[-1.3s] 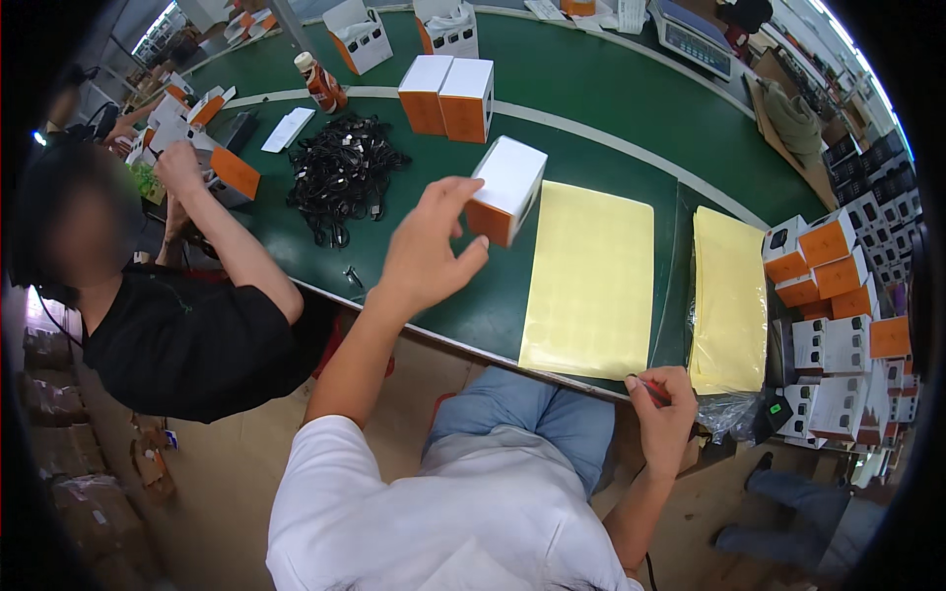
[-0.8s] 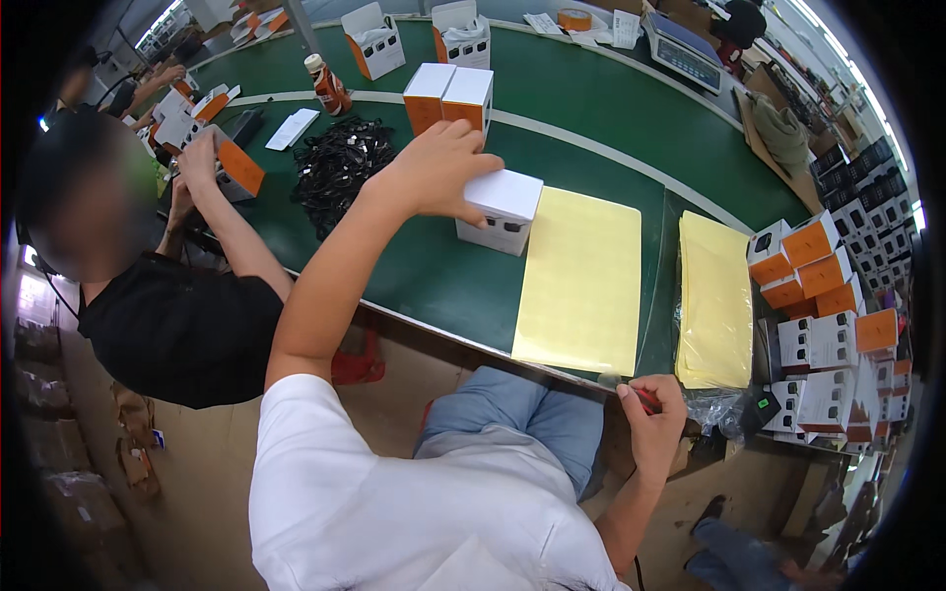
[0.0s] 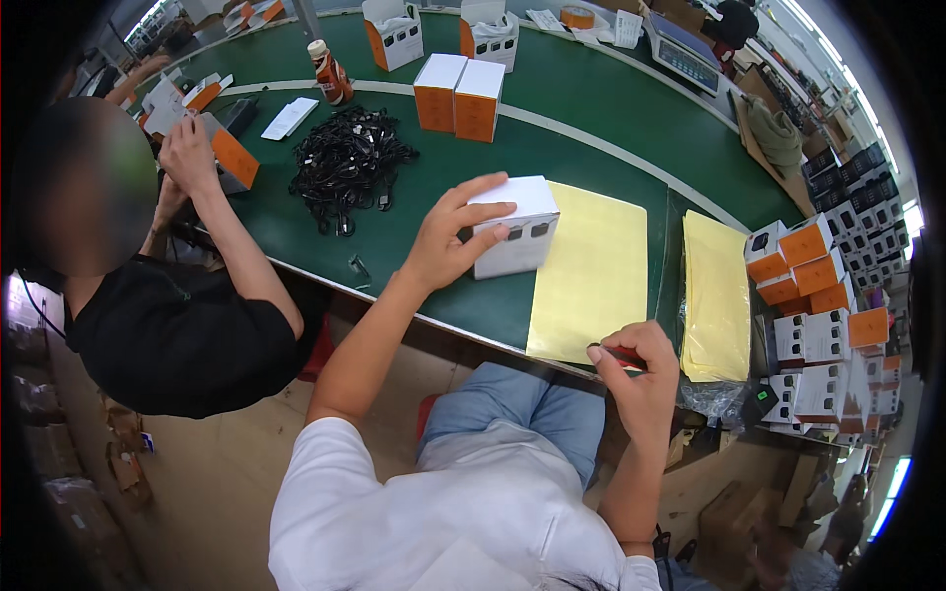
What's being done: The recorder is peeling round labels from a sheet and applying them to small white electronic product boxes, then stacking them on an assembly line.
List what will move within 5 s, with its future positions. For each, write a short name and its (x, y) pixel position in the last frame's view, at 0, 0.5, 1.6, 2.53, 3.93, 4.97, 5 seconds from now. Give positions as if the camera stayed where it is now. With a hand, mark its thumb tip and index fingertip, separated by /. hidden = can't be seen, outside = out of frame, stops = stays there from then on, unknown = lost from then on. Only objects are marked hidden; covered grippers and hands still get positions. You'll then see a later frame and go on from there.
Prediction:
white and orange product box: (511, 226) (545, 308) (548, 333) (481, 219) (481, 219) (495, 234) (500, 242)
red utility knife: (624, 356) (625, 320) (600, 356) (628, 347) (635, 370) (662, 381) (662, 381)
clear round label: (579, 350) (570, 310) hidden hidden hidden hidden hidden
left hand: (504, 235)/(517, 212) (538, 314)/(549, 281) (546, 339)/(555, 303) (529, 294)/(537, 259) (596, 376)/(628, 343) (484, 244)/(481, 194) (482, 242)/(475, 191)
right hand: (594, 357)/(609, 349) (592, 320)/(610, 313) (578, 337)/(583, 318) (633, 356)/(632, 341) (622, 368)/(632, 365) (638, 373)/(651, 371) (636, 373)/(650, 371)

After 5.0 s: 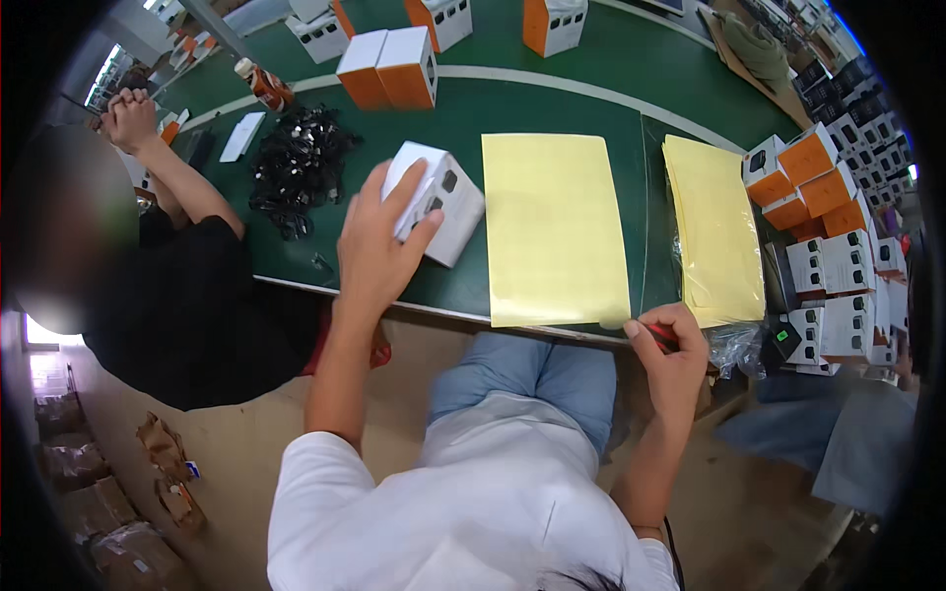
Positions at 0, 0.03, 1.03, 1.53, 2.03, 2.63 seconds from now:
white and orange product box: (435, 202) (439, 210) (518, 292) (558, 266) (753, 115) (762, 133)
red utility knife: (658, 334) (656, 334) (603, 321) (645, 312) (686, 396) (689, 383)
left hand: (430, 215)/(417, 164) (425, 214)/(408, 163) (462, 270)/(480, 243) (511, 232)/(512, 194) (748, 121)/(737, 90) (541, 56)/(523, 31)
right hand: (628, 327)/(643, 323) (625, 327)/(641, 324) (570, 320)/(603, 321) (613, 310)/(630, 306) (665, 390)/(676, 373) (667, 382)/(672, 363)

